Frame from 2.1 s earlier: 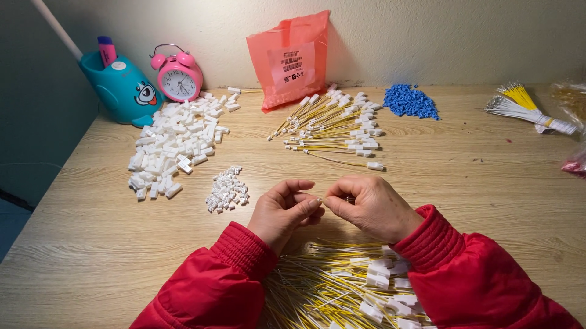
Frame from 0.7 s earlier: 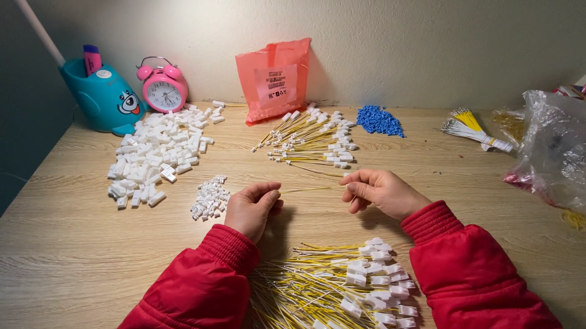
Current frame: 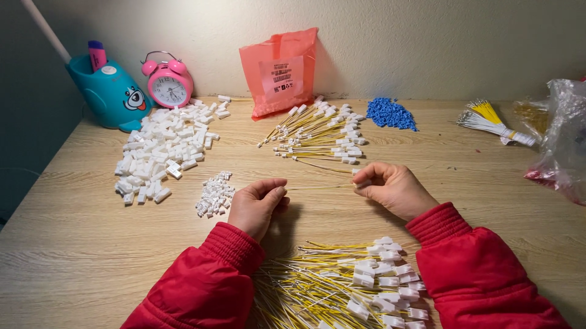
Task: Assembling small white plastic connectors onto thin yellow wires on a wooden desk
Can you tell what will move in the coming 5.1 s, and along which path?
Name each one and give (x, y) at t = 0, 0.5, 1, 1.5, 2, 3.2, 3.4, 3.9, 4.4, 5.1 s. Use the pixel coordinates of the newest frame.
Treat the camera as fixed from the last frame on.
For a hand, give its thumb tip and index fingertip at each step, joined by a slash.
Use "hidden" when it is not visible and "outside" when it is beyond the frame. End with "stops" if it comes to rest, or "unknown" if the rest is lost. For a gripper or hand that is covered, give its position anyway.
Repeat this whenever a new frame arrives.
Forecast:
yellow wire with white plug: (322, 186) (309, 169) stops
yellow wire with white plug: hidden hidden (338, 239) (339, 236) (327, 187) (320, 211) (320, 206) (311, 197) (308, 192) (306, 194)
left hand: (287, 189)/(286, 181) (287, 191)/(283, 176) (290, 200)/(292, 185) (301, 206)/(304, 192) (288, 200)/(299, 183) (319, 210)/(320, 212) (307, 210)/(308, 212) (292, 201)/(292, 203) (290, 190)/(295, 187) (296, 195)/(296, 197)
right hand: (355, 194)/(355, 180) (375, 223)/(366, 218) (374, 231)/(370, 229) (373, 229)/(370, 229) (351, 192)/(356, 184) (334, 209)/(334, 211) (346, 205)/(344, 204) (338, 193)/(331, 186) (310, 195)/(309, 197) (307, 196)/(305, 194)

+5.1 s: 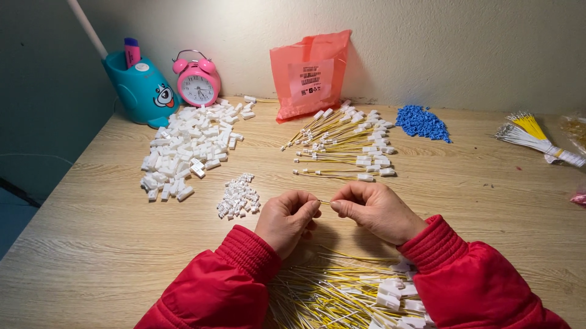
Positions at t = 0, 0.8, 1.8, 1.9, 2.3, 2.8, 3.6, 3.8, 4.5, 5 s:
left hand: (320, 203)/(319, 205) (319, 205)/(320, 205) (321, 206)/(322, 209) (322, 207)/(323, 210) (321, 205)/(324, 208) (234, 201)/(238, 195) (269, 207)/(266, 203) (267, 207)/(263, 203) (316, 197)/(316, 195) (316, 199)/(318, 198)

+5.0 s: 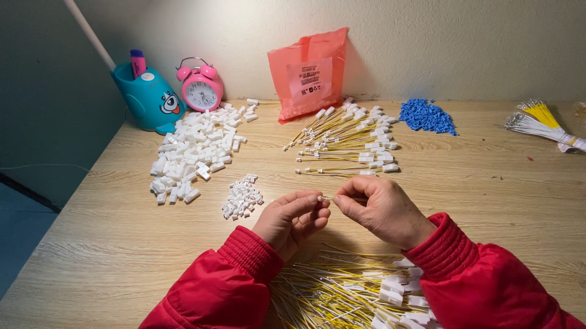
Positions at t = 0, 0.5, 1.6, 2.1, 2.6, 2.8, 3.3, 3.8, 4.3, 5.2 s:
yellow wire with white plug: (331, 198) (329, 200) (331, 202) (333, 203) (333, 204) (332, 205) (344, 190) stops
yellow wire with white plug: hidden hidden hidden hidden hidden hidden hidden (369, 253) (357, 217) (348, 216)
small white connector: (320, 198) (320, 198) (323, 201) (325, 202) (327, 204) (328, 204) (318, 198) (309, 193) stops
left hand: (317, 198)/(320, 196) (316, 198)/(319, 195) (318, 200)/(321, 196) (321, 201)/(320, 191) (324, 203)/(321, 191) (326, 205)/(322, 192) (311, 191)/(307, 183) (311, 200)/(312, 183) (346, 212)/(343, 192) (316, 214)/(315, 217)
right hand: (336, 203)/(335, 203) (338, 205)/(336, 206) (339, 208)/(339, 210) (341, 205)/(342, 209) (341, 208)/(340, 210) (338, 208)/(337, 210) (366, 188)/(360, 186) (424, 263)/(413, 254) (393, 217)/(393, 215) (386, 214)/(386, 208)

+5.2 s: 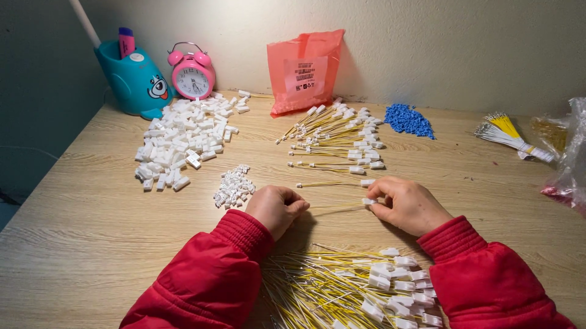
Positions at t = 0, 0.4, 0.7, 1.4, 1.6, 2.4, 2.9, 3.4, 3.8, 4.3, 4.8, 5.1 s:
yellow wire with white plug: (337, 207) (336, 203) (323, 205) (327, 201) (327, 203) (326, 203) (327, 199) (329, 203) (328, 203) (330, 199) stops
left hand: (306, 205)/(305, 208) (313, 203)/(311, 204) (316, 203)/(316, 203) (315, 197)/(313, 192) (320, 204)/(317, 198) (317, 201)/(318, 203) (316, 197)/(317, 196) (323, 204)/(321, 203) (325, 204)/(324, 202) (265, 193)/(266, 184) (296, 198)/(295, 193) (322, 206)/(320, 200)
right hand: (373, 207)/(373, 201) (366, 196)/(356, 193) (321, 206)/(309, 205) (335, 203)/(329, 207) (331, 204)/(327, 209) (333, 204)/(324, 203) (334, 199)/(329, 202) (333, 205)/(329, 208) (331, 205)/(327, 207) (333, 200)/(329, 204) stops

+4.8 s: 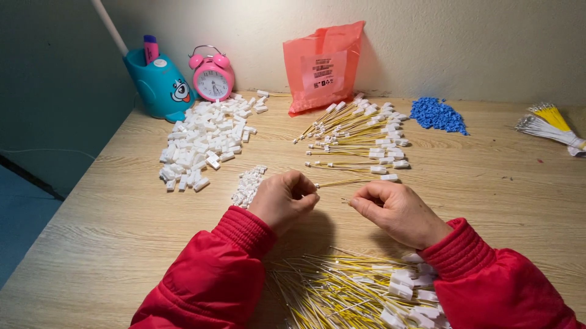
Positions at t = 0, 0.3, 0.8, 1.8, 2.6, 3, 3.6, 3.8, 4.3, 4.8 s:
left hand: (314, 198)/(313, 194) (340, 208)/(339, 201) (343, 204)/(341, 202) (336, 199)/(339, 193) (337, 204)/(335, 191) (339, 204)/(335, 191) (341, 208)/(337, 194) (342, 210)/(338, 195) (345, 211)/(340, 195) (342, 206)/(337, 189)

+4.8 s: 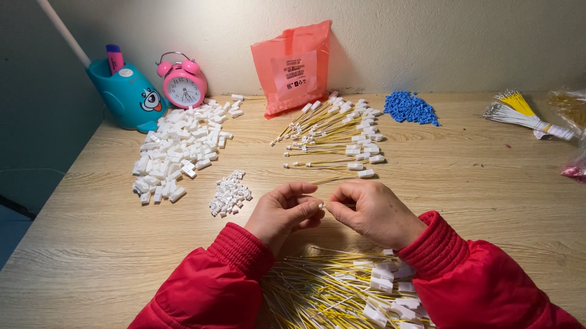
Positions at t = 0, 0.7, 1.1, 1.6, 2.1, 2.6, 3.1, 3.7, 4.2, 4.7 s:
yellow wire with white plug: hidden hidden hidden hidden (357, 256) (359, 224) (345, 222) (337, 206) (333, 209) (323, 203)
small white connector: (320, 206) (318, 202) (318, 201) (298, 192) (298, 194) (298, 194) (298, 194) (298, 194) (298, 194) hidden
left hand: (320, 206)/(315, 189) (317, 202)/(310, 186) (317, 200)/(309, 184) (298, 190)/(292, 174) (339, 244)/(342, 229) (338, 260)/(333, 250) (341, 223)/(345, 214) (313, 212)/(314, 213) (312, 214)/(312, 214) (311, 207)/(313, 201)
right hand: (329, 208)/(331, 211) (328, 204)/(327, 208) (327, 202)/(326, 206) (372, 198)/(364, 190) (388, 252)/(387, 248) (398, 231)/(400, 228) (362, 225)/(352, 213) (376, 208)/(368, 193) (350, 209)/(345, 202) (328, 203)/(330, 210)

